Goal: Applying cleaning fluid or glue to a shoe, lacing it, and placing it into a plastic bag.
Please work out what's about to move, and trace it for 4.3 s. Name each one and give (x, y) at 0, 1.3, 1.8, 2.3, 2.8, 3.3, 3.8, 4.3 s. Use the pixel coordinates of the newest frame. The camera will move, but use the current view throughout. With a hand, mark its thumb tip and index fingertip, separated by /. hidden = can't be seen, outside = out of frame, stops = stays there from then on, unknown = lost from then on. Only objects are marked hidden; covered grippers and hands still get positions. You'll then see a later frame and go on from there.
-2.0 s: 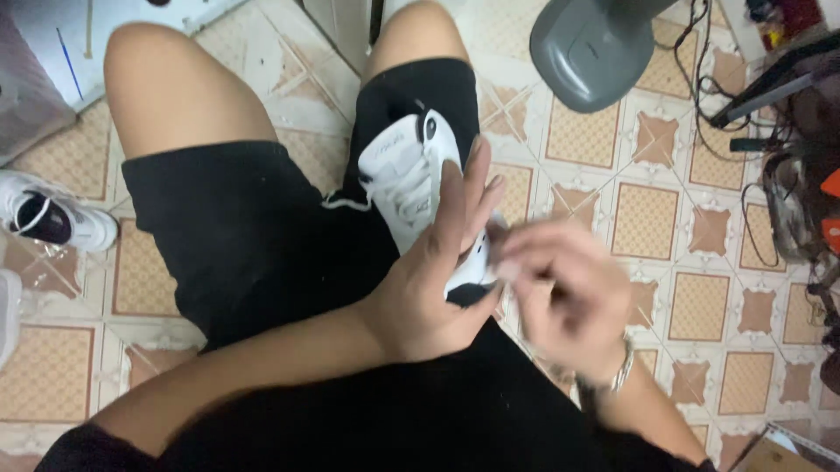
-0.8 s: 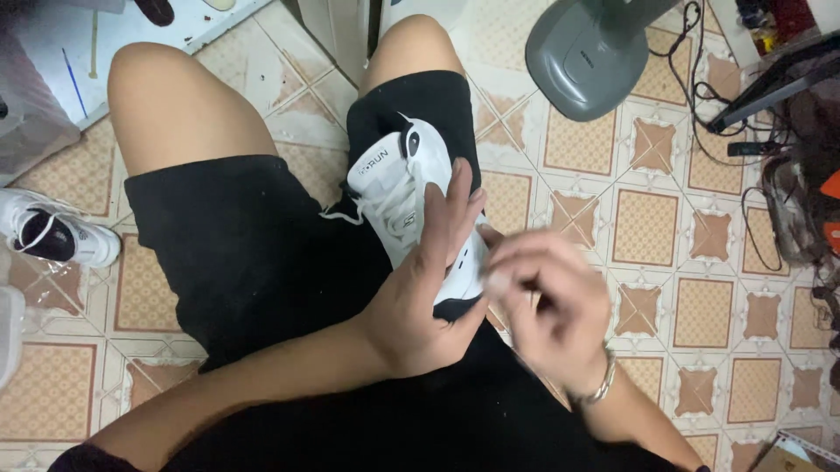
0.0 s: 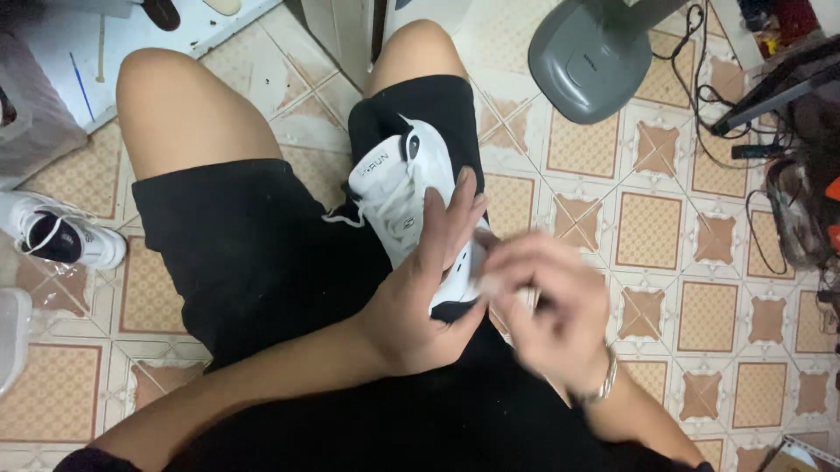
white sneaker with black lining: (408, 206) (410, 204) (415, 208) (410, 208) (412, 222) (393, 217) (398, 234) (461, 173)
small white cotton wad: (484, 285) (476, 267) (474, 280) (463, 227) (469, 313) (490, 144) (455, 142) (586, 178)
white shoelace: (391, 212) (389, 214) (399, 219) (396, 220) (386, 231) (346, 220) (388, 235) (470, 153)
left hand: (491, 298)/(430, 188) (452, 318)/(409, 237) (453, 305)/(447, 250) (451, 315)/(444, 240) (432, 336)/(433, 257) (404, 345)/(405, 295) (400, 353)/(425, 343) (366, 222)/(362, 199)
right hand: (492, 253)/(497, 254) (468, 282)/(473, 279) (472, 279)/(476, 276) (464, 228)/(472, 234) (469, 308)/(471, 304) (495, 146)/(495, 145) (455, 140)/(456, 136) (577, 181)/(580, 182)

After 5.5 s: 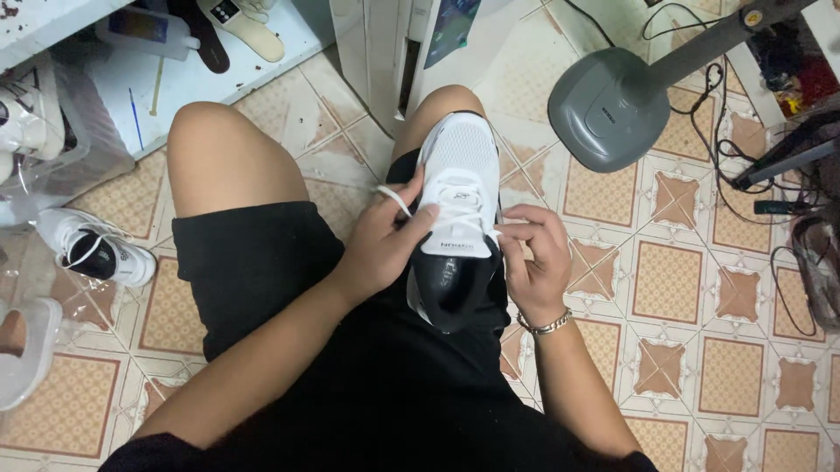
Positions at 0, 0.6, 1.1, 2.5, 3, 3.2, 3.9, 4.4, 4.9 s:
white sneaker with black lining: (457, 220) (456, 214) (452, 193) (446, 166) (445, 157) (444, 156) (444, 189) (455, 192) (461, 211)
small white cotton wad: hidden hidden hidden (529, 216) (462, 214) (466, 203) (554, 180) hidden hidden
white shoelace: (458, 212) (455, 213) (447, 214) (450, 160) (454, 164) (454, 164) (435, 175) (445, 209) (459, 218)
left hand: (431, 212)/(420, 171) (304, 176)/(337, 202) (466, 334)/(453, 351) (442, 204)/(439, 187) (439, 207)/(437, 195) (440, 206)/(437, 195) (427, 215)/(422, 207) (426, 301)/(420, 271) (482, 115)/(468, 98)
right hand: (503, 231)/(503, 227) (595, 289)/(595, 305) (449, 323)/(475, 188) (528, 216)/(557, 204) (468, 211)/(486, 202) (476, 209)/(492, 204) (552, 184)/(567, 170) (473, 221)/(467, 210) (588, 218)/(555, 224)

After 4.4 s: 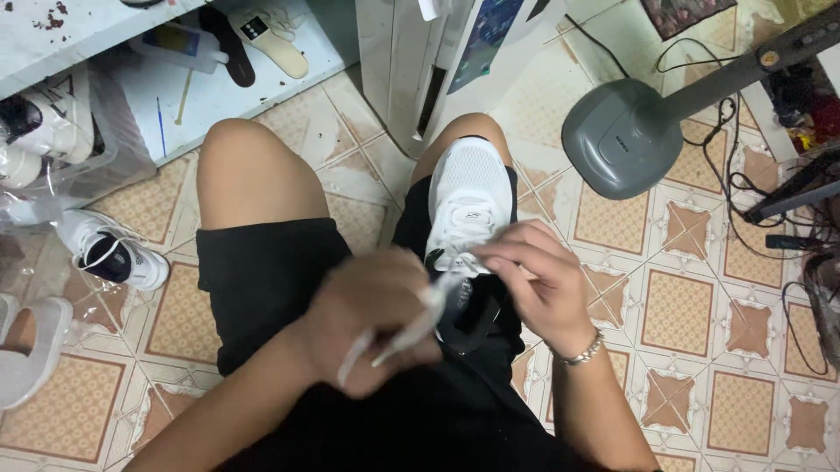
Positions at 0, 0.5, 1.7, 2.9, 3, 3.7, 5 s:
white sneaker with black lining: (470, 233) (474, 247) (483, 208) (508, 281) stops
small white cotton wad: hidden hidden (508, 233) (544, 202) (545, 200) (561, 200) (553, 197)
white shoelace: (459, 249) (471, 254) (482, 223) (473, 309) (474, 308) (481, 317) (481, 305)
left hand: (440, 345)/(434, 315) (496, 156)/(482, 137) (505, 167)/(504, 132) (535, 213)/(533, 161) (535, 216)/(533, 160) (538, 229)/(543, 171) (550, 208)/(547, 165)
right hand: (486, 259)/(480, 248) (600, 258)/(567, 261) (510, 232)/(515, 236) (546, 208)/(549, 204) (552, 205)/(553, 200) (569, 205)/(568, 199) (561, 199)/(560, 194)

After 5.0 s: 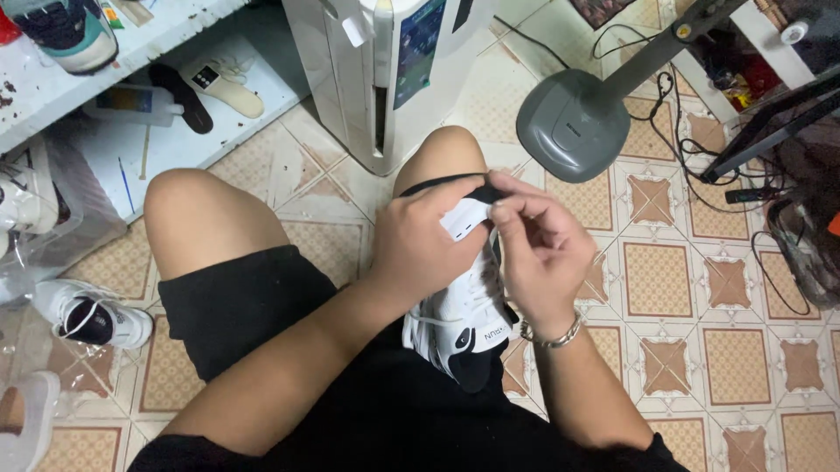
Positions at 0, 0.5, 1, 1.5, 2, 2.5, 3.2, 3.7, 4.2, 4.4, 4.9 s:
white sneaker with black lining: (462, 295) (443, 258) (445, 252) (443, 259) (445, 256) (435, 253) (438, 253) (448, 240) (444, 232) (440, 223) (438, 225)
white shoelace: (438, 323) (437, 245) (441, 241) (443, 248) (443, 248) (432, 248) (434, 250) (462, 240) (429, 236) (421, 239) (422, 242)
left hand: (489, 217)/(478, 177) (437, 191)/(426, 165) (408, 264)/(387, 292) (414, 263)/(421, 286) (401, 258)/(406, 292) (335, 238)/(334, 285) (313, 224)/(310, 221) (400, 260)/(405, 257) stops
right hand: (500, 207)/(500, 202) (508, 186)/(512, 181) (480, 267)/(478, 263) (498, 285)/(490, 299) (497, 282)/(488, 294) (605, 326)/(605, 356) (506, 227)/(511, 209) (719, 236)/(717, 226) (465, 250)/(454, 227) (429, 256)/(439, 237) (425, 261)/(426, 259)

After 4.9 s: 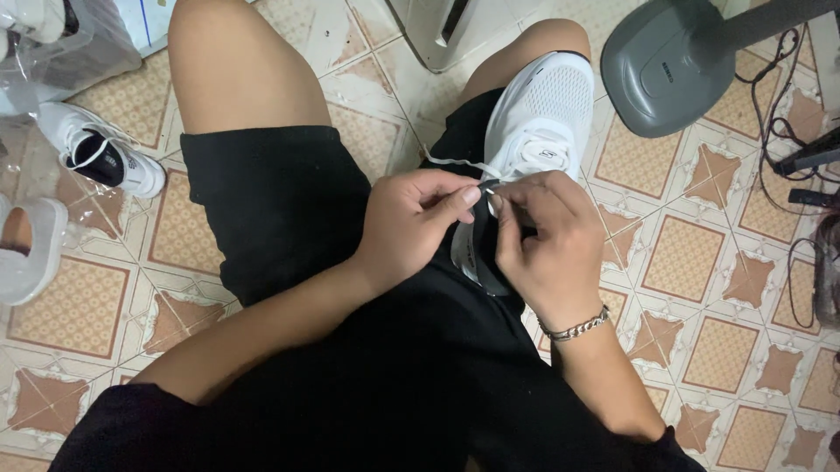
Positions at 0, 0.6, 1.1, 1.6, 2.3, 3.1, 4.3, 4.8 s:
white sneaker with black lining: (528, 160) (529, 165) (534, 181) (523, 177) (516, 174) (523, 158) (522, 154) (526, 185)
white shoelace: (505, 177) (537, 163) (512, 187) (528, 185) (566, 185) (535, 163) (518, 152) (501, 181)
left hand: (473, 191)/(476, 188) (479, 196)/(491, 187) (258, 75)/(269, 81) (476, 184)/(473, 178) (339, 288)/(330, 313) (549, 210)/(548, 202) (546, 215)/(535, 214) (472, 212)/(486, 157)
right hand: (503, 201)/(506, 199) (500, 202)/(511, 205) (519, 224)/(581, 180) (538, 225)/(566, 200) (543, 226)/(557, 209) (551, 224)/(555, 211) (547, 223)/(549, 204) (678, 203)/(653, 203)

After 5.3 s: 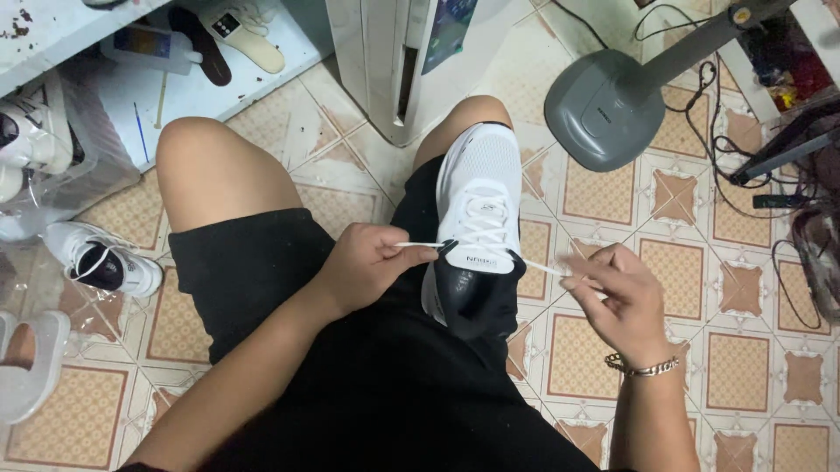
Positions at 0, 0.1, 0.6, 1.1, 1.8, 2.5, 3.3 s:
white sneaker with black lining: (478, 226) (478, 225) (480, 208) (484, 214) (468, 223) (470, 216) (472, 206)
white shoelace: (480, 236) (481, 233) (482, 215) (482, 225) (466, 220) (462, 216) (474, 227)
left hand: (432, 256)/(380, 273) (429, 250)/(380, 270) (501, 293)/(470, 306) (463, 239)/(435, 268) (385, 164)/(376, 201) (460, 247)/(491, 210) (471, 249)/(483, 220)
right hand: (566, 281)/(568, 260) (564, 281)/(568, 276) (498, 287)/(503, 187) (478, 295)/(469, 284) (526, 227)/(526, 216) (484, 223)/(478, 218) (491, 248)/(492, 235)

